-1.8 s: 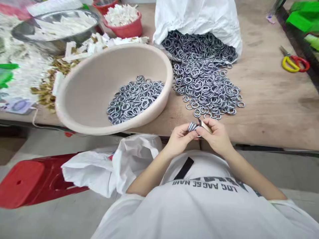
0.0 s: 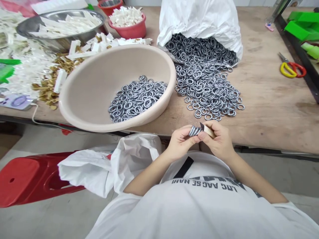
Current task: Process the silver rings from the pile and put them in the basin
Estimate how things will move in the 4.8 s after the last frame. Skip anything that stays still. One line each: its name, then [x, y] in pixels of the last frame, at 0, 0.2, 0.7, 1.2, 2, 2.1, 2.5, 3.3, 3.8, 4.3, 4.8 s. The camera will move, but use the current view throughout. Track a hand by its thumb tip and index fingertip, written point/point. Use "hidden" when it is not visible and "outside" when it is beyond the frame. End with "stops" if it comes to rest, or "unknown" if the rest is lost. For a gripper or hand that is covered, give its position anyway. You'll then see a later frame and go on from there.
small knife with cream handle: [207, 129] [212, 126] [206, 120] [137, 69] [166, 88] [168, 91] [185, 86] [221, 64] [198, 61] [202, 68] [206, 76]
bunch of silver rings: [195, 131] [198, 136] [196, 129] [124, 81] hidden hidden hidden hidden hidden hidden hidden
left hand: [202, 137]/[198, 141] [202, 142]/[202, 142] [196, 130]/[199, 137] [129, 83]/[137, 95] [135, 91]/[140, 104] [135, 91]/[139, 103] [163, 109]/[160, 100] [203, 84]/[193, 76] [202, 85]/[189, 73] [203, 86]/[194, 74] [202, 86]/[201, 83]
right hand: [199, 134]/[201, 129] [203, 127]/[204, 133] [198, 121]/[198, 125] [122, 72]/[136, 81] [157, 91]/[166, 97] [160, 94]/[169, 100] [176, 86]/[178, 91] [215, 66]/[215, 70] [195, 61]/[192, 61] [211, 55]/[211, 52] [205, 77]/[199, 73]

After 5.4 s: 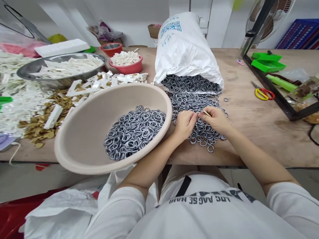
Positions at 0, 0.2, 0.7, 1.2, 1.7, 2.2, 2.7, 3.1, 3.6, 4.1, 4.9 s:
small knife with cream handle: [206, 113] [209, 119] [203, 147] [203, 140] [204, 135] [199, 134] [207, 142] [204, 152] [202, 152] [180, 143] [206, 155]
bunch of silver rings: hidden [200, 123] [198, 144] [203, 156] [193, 153] [180, 145] [201, 145] [201, 146] [201, 147] [162, 155] [199, 153]
left hand: [197, 114]/[196, 122] [199, 120]/[199, 130] [197, 141]/[196, 149] [202, 149]/[200, 161] [192, 149]/[195, 157] [185, 145]/[186, 139] [201, 141]/[202, 149] [201, 138]/[199, 149] [201, 141]/[199, 151] [161, 149]/[164, 148] [198, 150]/[198, 160]
right hand: [197, 114]/[203, 119] [201, 119]/[202, 127] [201, 149]/[207, 153] [205, 143]/[211, 150] [198, 139]/[202, 138] [195, 137]/[197, 138] [201, 144]/[201, 142] [203, 154]/[206, 155] [201, 152]/[208, 157] [184, 144]/[182, 142] [200, 157]/[201, 151]

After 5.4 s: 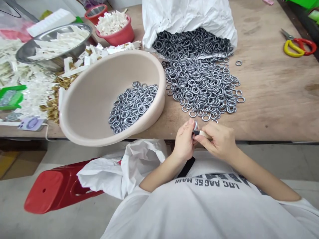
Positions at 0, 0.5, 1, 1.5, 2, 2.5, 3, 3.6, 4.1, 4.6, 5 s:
small knife with cream handle: [200, 133] [199, 123] [198, 114] [203, 130] [203, 136] [202, 136] [207, 122] [202, 124] [201, 131] [199, 136] [206, 130]
bunch of silver rings: [195, 127] [197, 139] [171, 136] [195, 129] [197, 132] [197, 132] [191, 138] [190, 130] [191, 131] [196, 132] [200, 139]
left hand: [193, 118]/[195, 131] [193, 125]/[193, 140] [172, 124]/[178, 122] [194, 125]/[194, 134] [196, 122]/[197, 135] [195, 123]/[196, 136] [191, 128]/[192, 142] [187, 126]/[192, 127] [190, 124]/[191, 136] [196, 125]/[195, 136] [200, 129]/[197, 142]
right hand: [196, 137]/[205, 138] [204, 114]/[208, 122] [191, 117]/[192, 118] [195, 135]/[196, 126] [199, 141]/[207, 143] [198, 140]/[208, 145] [202, 124]/[207, 126] [193, 124]/[196, 130] [195, 135]/[197, 131] [196, 140]/[205, 143] [208, 123]/[210, 130]

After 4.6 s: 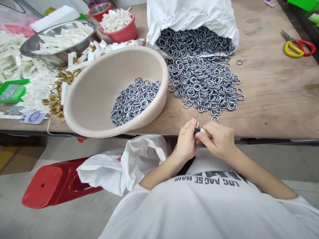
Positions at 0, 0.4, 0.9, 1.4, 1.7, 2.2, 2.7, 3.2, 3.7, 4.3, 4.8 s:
small knife with cream handle: [200, 130] [207, 125] [214, 119] [206, 128] [204, 127] [212, 127] [205, 132] [203, 133] [199, 130] [195, 126] [193, 110]
bunch of silver rings: [197, 126] [201, 132] [187, 131] [196, 126] [198, 129] [204, 133] [198, 128] [198, 129] [198, 134] [189, 135] [174, 131]
left hand: [197, 118]/[196, 130] [201, 123]/[198, 136] [190, 120]/[194, 121] [195, 121]/[198, 128] [197, 122]/[199, 129] [203, 122]/[203, 134] [196, 116]/[199, 130] [195, 117]/[199, 131] [194, 120]/[197, 134] [186, 119]/[191, 129] [174, 120]/[174, 125]
right hand: [197, 133]/[205, 137] [209, 118]/[211, 125] [209, 120]/[211, 122] [197, 129]/[198, 129] [200, 131]/[199, 122] [203, 131]/[205, 127] [201, 135]/[207, 138] [199, 135]/[207, 138] [211, 121]/[215, 129] [186, 132]/[188, 122] [193, 112]/[194, 110]

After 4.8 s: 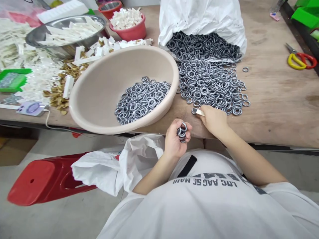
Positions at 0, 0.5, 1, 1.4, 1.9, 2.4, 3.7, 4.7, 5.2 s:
small knife with cream handle: [199, 112] [221, 111] [220, 119] [215, 124] [211, 125] [214, 125] [213, 129] [215, 128] [217, 127]
bunch of silver rings: [182, 132] [197, 130] [207, 130] [200, 125] [199, 126] [197, 125] [199, 124] stops
left hand: [182, 121]/[181, 126] [201, 122]/[199, 125] [208, 121]/[209, 127] [206, 122]/[204, 127] [205, 124]/[202, 131] [205, 123]/[199, 127] [204, 122]/[203, 128] [205, 124]/[204, 130] [206, 124]/[204, 130]
right hand: [199, 115]/[200, 113] [213, 111]/[213, 114] [212, 119]/[212, 125] [208, 124]/[209, 126] [204, 128]/[205, 126] [206, 127]/[207, 129] [204, 131]/[204, 131] [206, 130]/[206, 130] [208, 130]/[209, 132]

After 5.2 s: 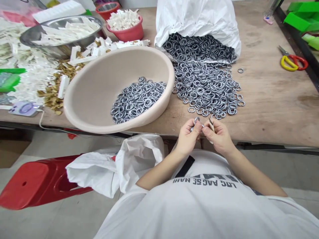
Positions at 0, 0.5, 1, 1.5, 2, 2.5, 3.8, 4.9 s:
small knife with cream handle: [211, 125] [214, 122] [216, 120] [215, 122] [215, 122] [215, 122] [213, 123] [212, 123]
bunch of silver rings: [195, 123] [197, 124] [199, 123] [197, 124] [197, 125] [197, 126] [196, 126] [203, 124]
right hand: [203, 129]/[204, 131] [207, 123]/[208, 129] [209, 122]/[211, 128] [207, 122]/[207, 126] [207, 122]/[207, 126] [207, 123]/[207, 126] [206, 125]/[206, 126] [205, 125]/[207, 122]

